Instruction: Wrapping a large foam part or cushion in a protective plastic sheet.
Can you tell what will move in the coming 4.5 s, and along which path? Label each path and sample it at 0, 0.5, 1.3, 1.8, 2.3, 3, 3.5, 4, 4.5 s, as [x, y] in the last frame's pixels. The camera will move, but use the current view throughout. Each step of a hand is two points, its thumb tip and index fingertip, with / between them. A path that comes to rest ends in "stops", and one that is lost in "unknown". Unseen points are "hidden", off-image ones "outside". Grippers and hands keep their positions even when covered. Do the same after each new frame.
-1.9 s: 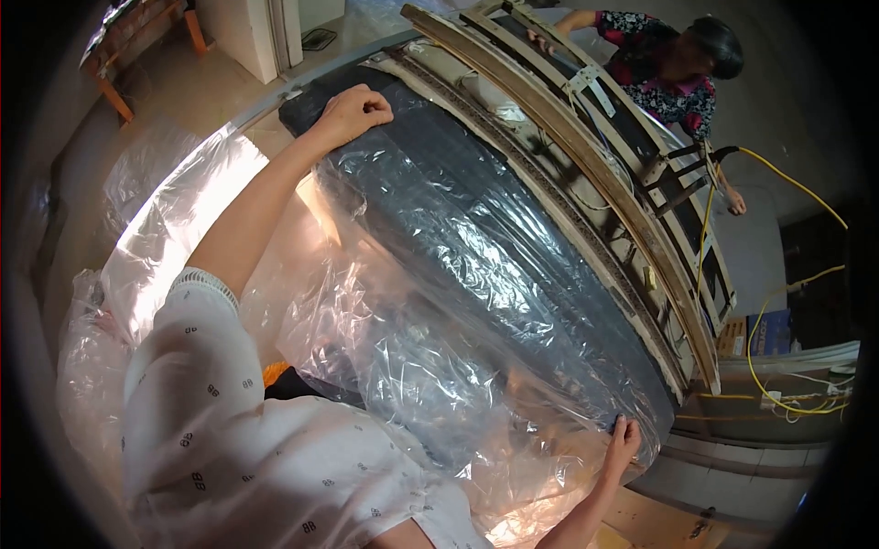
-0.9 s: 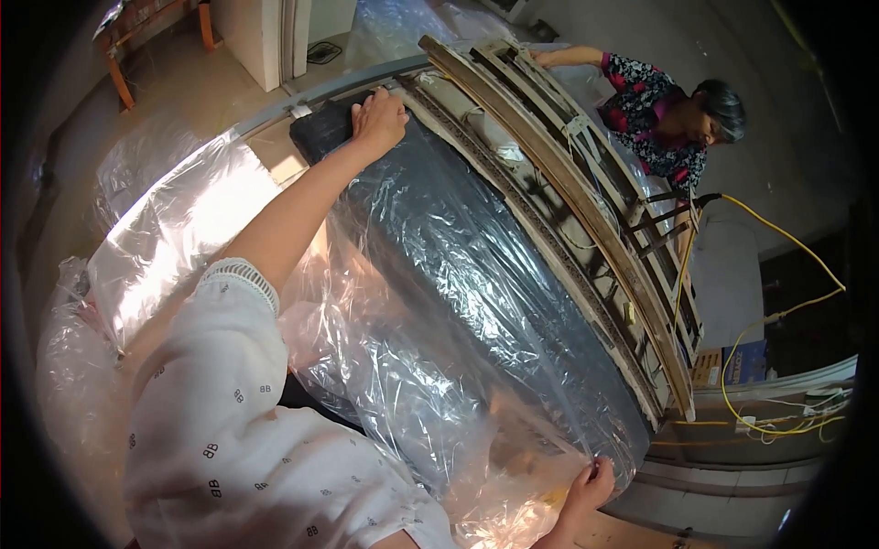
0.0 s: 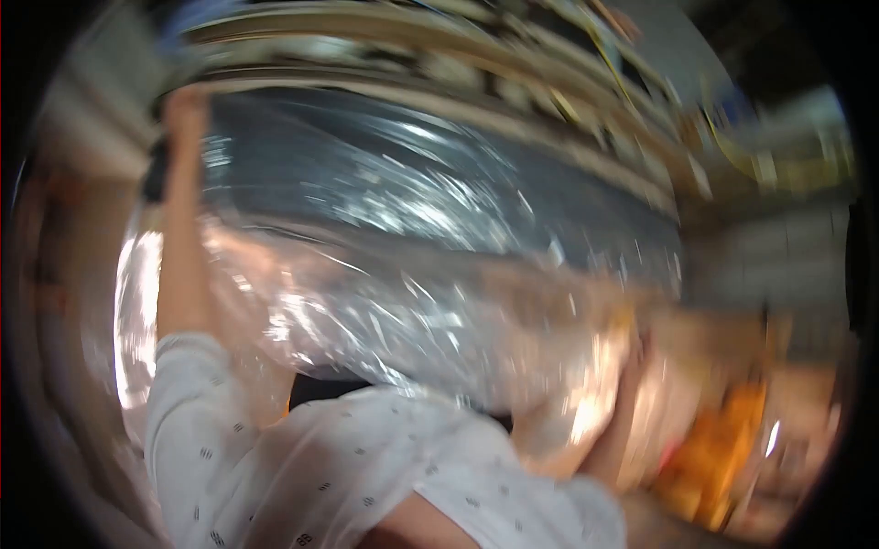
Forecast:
large clear plastic sheet: [405, 268] [432, 271] [502, 277] [428, 269] [488, 282] [497, 292] [433, 241] [407, 223] [435, 228]
left hand: [197, 91]/[197, 97] [175, 80]/[169, 80] [156, 95]/[153, 99] [157, 84]/[155, 87] [148, 92]/[147, 95] [81, 179]/[81, 173] [153, 115]/[155, 119] [209, 70]/[207, 72] [175, 78]/[180, 84]
right hand: [634, 340]/[638, 332] [588, 334]/[606, 325] [682, 273]/[676, 272] [597, 324]/[602, 311] [658, 311]/[655, 309] [648, 237]/[650, 235] [681, 200]/[682, 195] [670, 204]/[671, 203] [674, 201]/[675, 208]

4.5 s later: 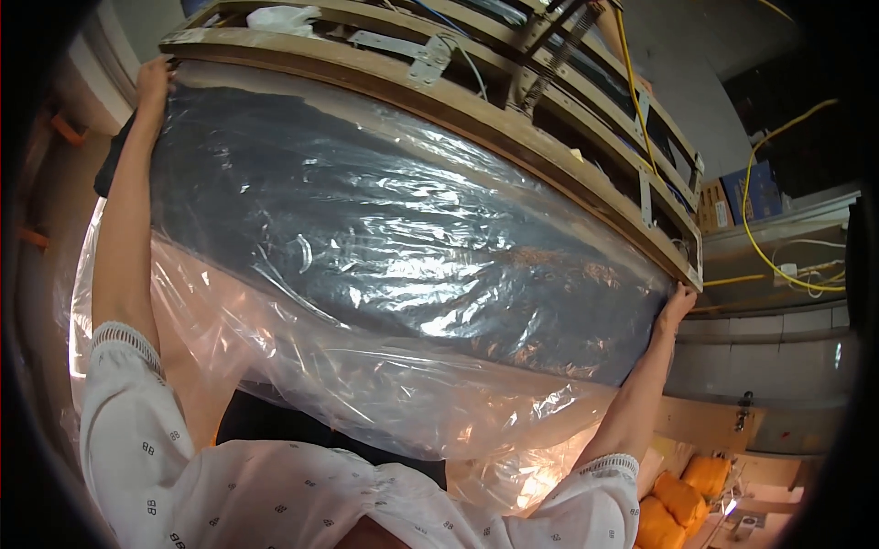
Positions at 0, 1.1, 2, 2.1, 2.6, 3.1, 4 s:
large clear plastic sheet: [391, 281] [487, 407] [401, 382] [388, 383] [529, 375] [409, 336] [304, 354]
left hand: [163, 56]/[170, 63] [557, 301]/[588, 256] unknown
right hand: [682, 281]/[681, 287] [639, 400]/[637, 404] [529, 476]/[532, 475] [541, 511]/[544, 508] [708, 366]/[719, 353] [675, 320]/[674, 312] [365, 436]/[349, 428]

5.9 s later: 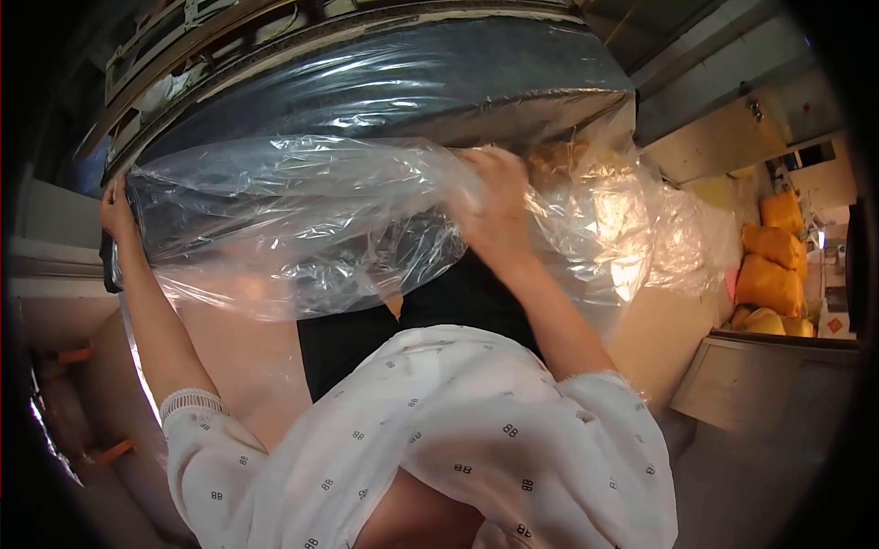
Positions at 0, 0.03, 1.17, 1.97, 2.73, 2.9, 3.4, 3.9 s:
large clear plastic sheet: [385, 192] [384, 192] [468, 164] [486, 152] [404, 210] [404, 205] [440, 172] [436, 182]
left hand: [120, 176]/[117, 181] [121, 177]/[117, 182] [115, 189]/[110, 196] [124, 185]/[122, 189] [100, 242]/[100, 242] stops
right hand: [490, 182]/[501, 157] [465, 180]/[475, 152] [652, 124]/[669, 97] [735, 88]/[730, 87] [570, 127]/[576, 111] [620, 134]/[632, 128] [615, 58]/[615, 68] [560, 50]/[565, 52]

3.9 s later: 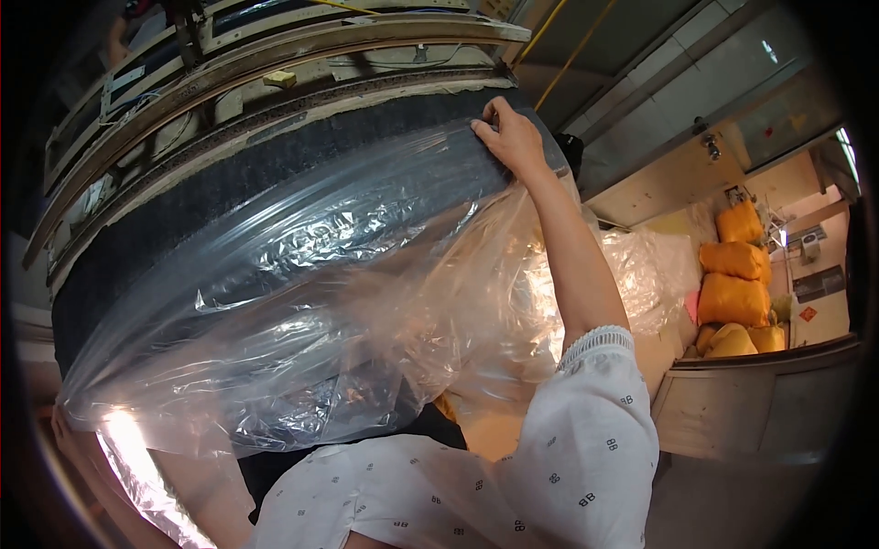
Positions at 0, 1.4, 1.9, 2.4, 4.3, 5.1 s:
large clear plastic sheet: [343, 295] [278, 270] [285, 257] [335, 285] [317, 294] [235, 313]
right hand: [478, 124]/[486, 124] [475, 71]/[493, 77] [481, 76]/[486, 80] [457, 159]/[469, 167] [518, 111]/[522, 97] [111, 326]/[110, 318]

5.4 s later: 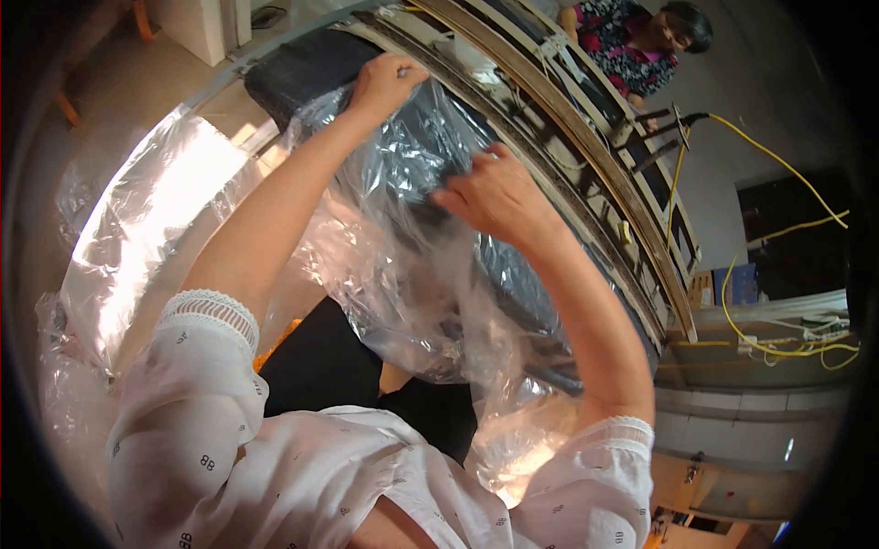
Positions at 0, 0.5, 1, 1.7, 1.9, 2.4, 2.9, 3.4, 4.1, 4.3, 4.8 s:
large clear plastic sheet: [439, 268] [518, 317] [528, 331] [518, 344] [511, 331] [509, 330] [512, 350] [512, 306] [500, 294] [505, 298] [492, 289]
left hand: [426, 74]/[415, 70] [411, 65]/[402, 61] [338, 45]/[333, 43] [314, 47]/[313, 44] [308, 44]/[307, 40] [228, 20]/[237, 9] [175, 92]/[179, 87] [309, 13]/[305, 8] [341, 8]/[330, 5] [333, 3]/[325, 5] outside
right hand: [444, 201]/[469, 203] [665, 415]/[663, 432] [660, 389]/[654, 382] [576, 433]/[581, 436] [622, 344]/[634, 336] [614, 349]/[627, 343] [626, 335]/[630, 336] [659, 321]/[659, 322] [653, 311]/[654, 318] [659, 317]/[658, 325] [652, 326]/[647, 328]

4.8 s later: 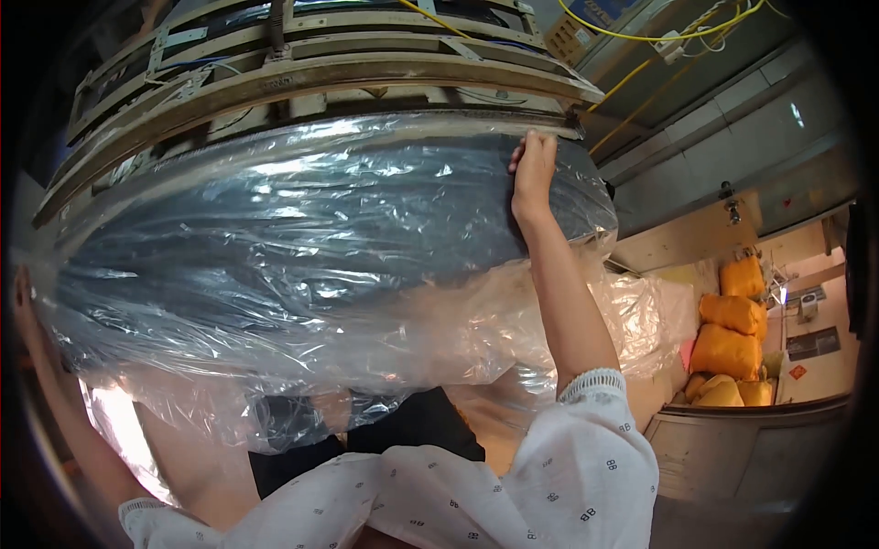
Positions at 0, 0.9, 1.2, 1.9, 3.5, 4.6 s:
large clear plastic sheet: [336, 274] [431, 323] [440, 324] [447, 342] [340, 298] [194, 320]
left hand: [57, 284]/[59, 278] [200, 258]/[205, 241] [452, 225]/[463, 204] [356, 186]/[357, 171] [53, 284]/[50, 275] [80, 247]/[82, 244]
right hand: [537, 128]/[539, 133] [485, 234]/[481, 205] [485, 258]/[476, 220] [473, 297]/[480, 289] [594, 151]/[582, 159] [87, 283]/[91, 283]

